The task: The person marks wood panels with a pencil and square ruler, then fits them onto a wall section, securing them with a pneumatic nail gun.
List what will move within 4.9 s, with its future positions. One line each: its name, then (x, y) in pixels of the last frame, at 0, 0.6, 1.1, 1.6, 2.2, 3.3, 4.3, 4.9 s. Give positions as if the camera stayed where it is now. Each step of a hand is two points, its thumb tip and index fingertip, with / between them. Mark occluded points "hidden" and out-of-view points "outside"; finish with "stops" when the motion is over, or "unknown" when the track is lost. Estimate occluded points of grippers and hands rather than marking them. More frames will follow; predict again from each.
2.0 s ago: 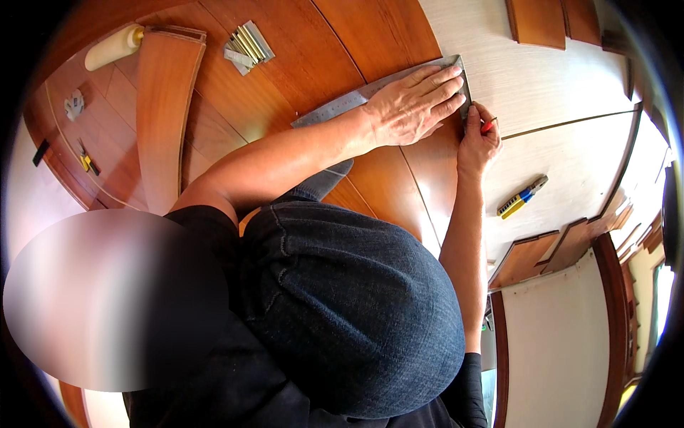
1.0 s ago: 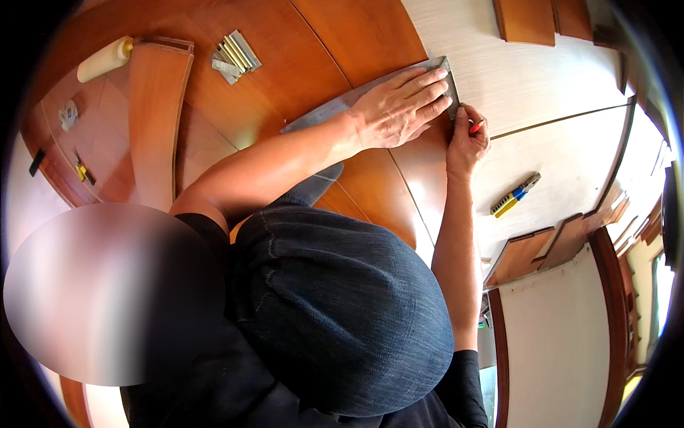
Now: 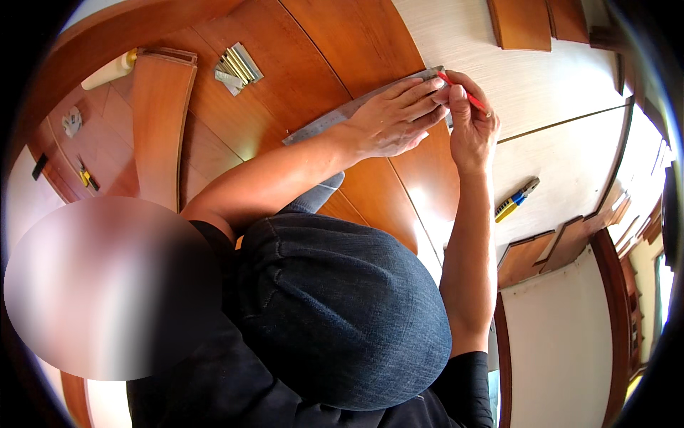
metal try square: (358, 105) (358, 105) (358, 104) (358, 104) (359, 103) (524, 133) stops
red pencil: (465, 94) (462, 85) (460, 83) (461, 83) (486, 98) (531, 156) (521, 154) (522, 150)
short brown wood panel: (522, 24) (522, 24) (522, 24) (522, 24) (522, 24) (522, 24) outside hidden
left hand: (424, 131)/(444, 109) (420, 132)/(442, 110) (420, 133)/(443, 110) (421, 133)/(440, 111) (422, 132)/(442, 111) outside outside outside
right hand: (449, 85)/(447, 75) (450, 75)/(448, 75) (448, 74)/(447, 76) (448, 73)/(448, 75) (469, 81)/(467, 73) (509, 149)/(526, 145) (499, 152)/(517, 144) (498, 148)/(518, 141)

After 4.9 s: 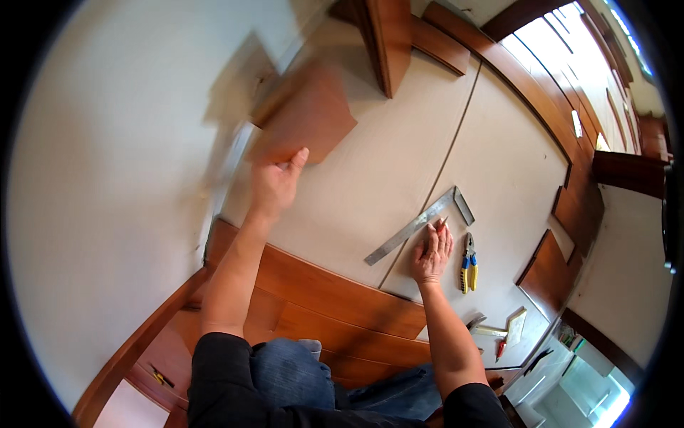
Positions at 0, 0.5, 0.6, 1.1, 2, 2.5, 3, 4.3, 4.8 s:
red pencil: (440, 226) (444, 223) (444, 224) (443, 225) (434, 230) (427, 232) (427, 232) (443, 223) (444, 224)
short brown wood panel: (310, 116) (315, 141) (313, 136) (275, 116) (286, 84) (286, 84) (286, 84) (225, 93) (258, 106)
short brown wood panel: (278, 96) (314, 125) (311, 120) (267, 102) (207, 80) (207, 80) (207, 80) (218, 78) (253, 90)
short brown wood panel: hidden hidden hidden hidden hidden hidden outside (262, 110) (283, 111)
left hand: (305, 154)/(299, 139) (302, 157)/(289, 134) (303, 155)/(289, 135) (288, 140)/(269, 128) (324, 121)/(323, 115) (342, 1)/(343, 0) outside (273, 134)/(219, 116) (283, 135)/(243, 118)

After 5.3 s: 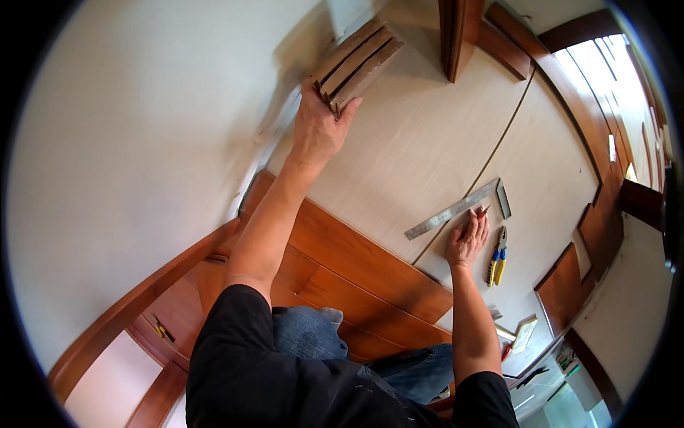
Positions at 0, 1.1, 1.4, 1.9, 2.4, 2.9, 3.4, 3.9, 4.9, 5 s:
short brown wood panel: (356, 61) (346, 56) (355, 59) (337, 49) (334, 43) (298, 95) stops
short brown wood panel: (347, 49) (336, 44) (345, 47) (326, 38) (321, 32) (313, 30) (284, 52) (247, 139) (327, 287) (322, 281)
short brown wood panel: (368, 75) (359, 71) (367, 74) (351, 67) (349, 59) (334, 75) stops
left hand: (359, 101)/(320, 77) (353, 100)/(317, 72) (355, 102)/(324, 76) (346, 98)/(318, 73) (346, 89)/(319, 71) (295, 63)/(288, 41) (289, 70)/(273, 53) (212, 113)/(179, 75) (259, 260)/(258, 237) (258, 252)/(257, 230)

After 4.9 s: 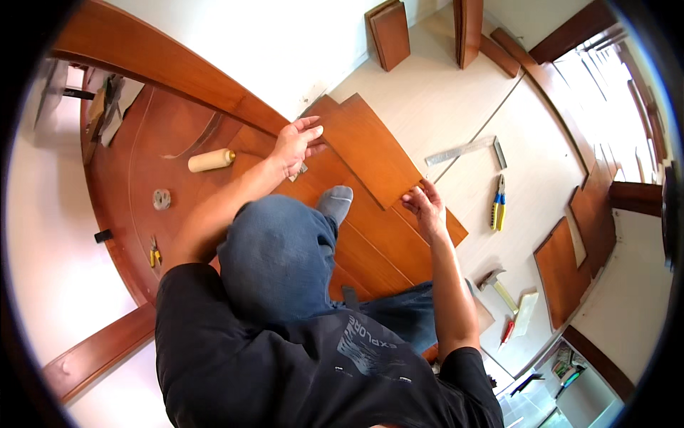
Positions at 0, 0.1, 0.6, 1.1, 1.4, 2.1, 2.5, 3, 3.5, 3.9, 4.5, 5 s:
red pencil: hidden hidden (429, 133) (422, 129) (420, 129) (417, 125) (418, 127) (419, 127) (478, 137) (472, 129) (435, 120) (424, 140)
short brown wood panel: (370, 150) (368, 145) (378, 112) (377, 107) (378, 109) (382, 113) (379, 113) (377, 111) (434, 124) (439, 119) (439, 112) (439, 112)
short brown wood panel: (391, 36) (391, 36) (391, 36) (391, 36) (391, 36) (391, 36) (391, 36) (391, 36) (391, 36) (408, 25) (390, 109) (385, 112)
left hand: (319, 127)/(320, 118) (319, 122)/(320, 114) (343, 105)/(338, 98) (376, 119)/(384, 93) (373, 131)/(395, 94) (369, 128)/(389, 92) (365, 124)/(386, 89) (369, 130)/(385, 96) (386, 62)/(387, 37) (396, 40)/(400, 26) (359, 84)/(360, 83) (368, 104)/(366, 85)
right hand: (417, 188)/(417, 178) (415, 183)/(417, 172) (417, 128)/(425, 123) (409, 125)/(420, 120) (407, 124)/(421, 119) (402, 123)/(413, 118) (401, 124)/(412, 118) (404, 124)/(414, 118) (469, 133)/(477, 128) (459, 124)/(474, 118) (415, 115)/(435, 112) (403, 131)/(425, 131)

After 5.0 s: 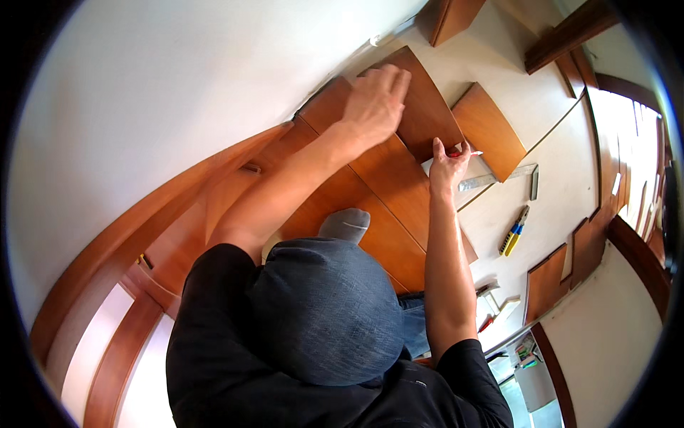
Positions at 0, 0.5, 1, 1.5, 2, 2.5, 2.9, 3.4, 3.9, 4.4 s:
red pencil: (460, 154) (458, 140) (456, 143) (456, 141) (457, 142) (515, 132) (537, 121) (526, 243) (474, 297) (474, 297)
short brown wood panel: (489, 131) (489, 131) (489, 131) (489, 131) (489, 131) (485, 125) (504, 113) (523, 132) stops
short brown wood panel: (417, 102) (401, 94) (401, 99) (403, 109) (404, 108) (404, 102) (396, 98) (397, 99) (393, 97) (409, 116)
left hand: (403, 103)/(405, 74) (429, 110)/(433, 86) (427, 111)/(433, 88) (425, 109)/(430, 82) (425, 110)/(431, 82) (426, 109)/(433, 84) (426, 111)/(432, 86) (422, 108)/(430, 88) (417, 106)/(423, 83) (418, 112)/(415, 81)
right hand: (437, 139)/(461, 139) (435, 131)/(453, 125) (432, 134)/(453, 129) (430, 134)/(450, 126) (431, 134)/(451, 127) (474, 149)/(508, 122) (501, 147)/(529, 119) (496, 248)/(521, 234) (463, 298)/(474, 294) (462, 299)/(475, 293)

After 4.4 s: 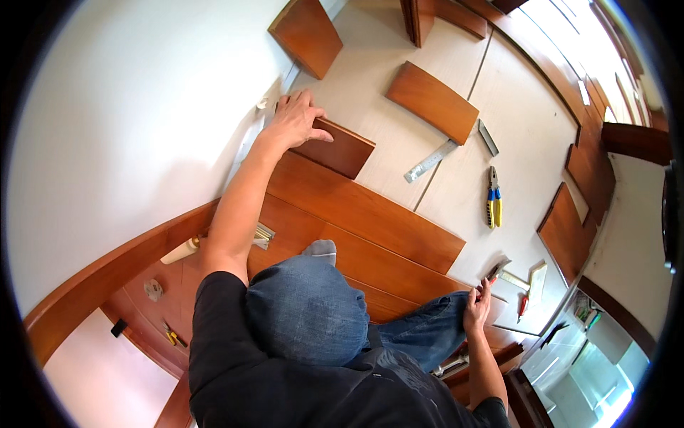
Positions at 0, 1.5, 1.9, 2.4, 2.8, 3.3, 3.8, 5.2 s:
red pencil: (486, 282) (487, 282) (486, 281) (487, 281) (487, 283) (486, 280) (408, 62) (335, 102)
short brown wood panel: (307, 37) (307, 37) (315, 12) (313, 20) (311, 47) (342, 64) (352, 72) (352, 71)
short brown wood panel: (329, 146) (319, 43) (325, 42) (326, 45) (329, 59) (342, 91) (348, 92) (307, 136)
left hand: (331, 139)/(320, 115) (317, 49)/(290, 46) (329, 53)/(302, 50) (330, 54)/(310, 44) (331, 68)/(316, 57) (338, 98)/(328, 87) (342, 106)/(334, 91) (333, 156)/(336, 151)
right hand: (474, 289)/(486, 278) (475, 286)/(486, 275) (474, 286)/(485, 276) (474, 287)/(484, 277) (474, 287)/(485, 276) (470, 287)/(483, 275) (397, 97)/(396, 76) (330, 120)/(330, 108)

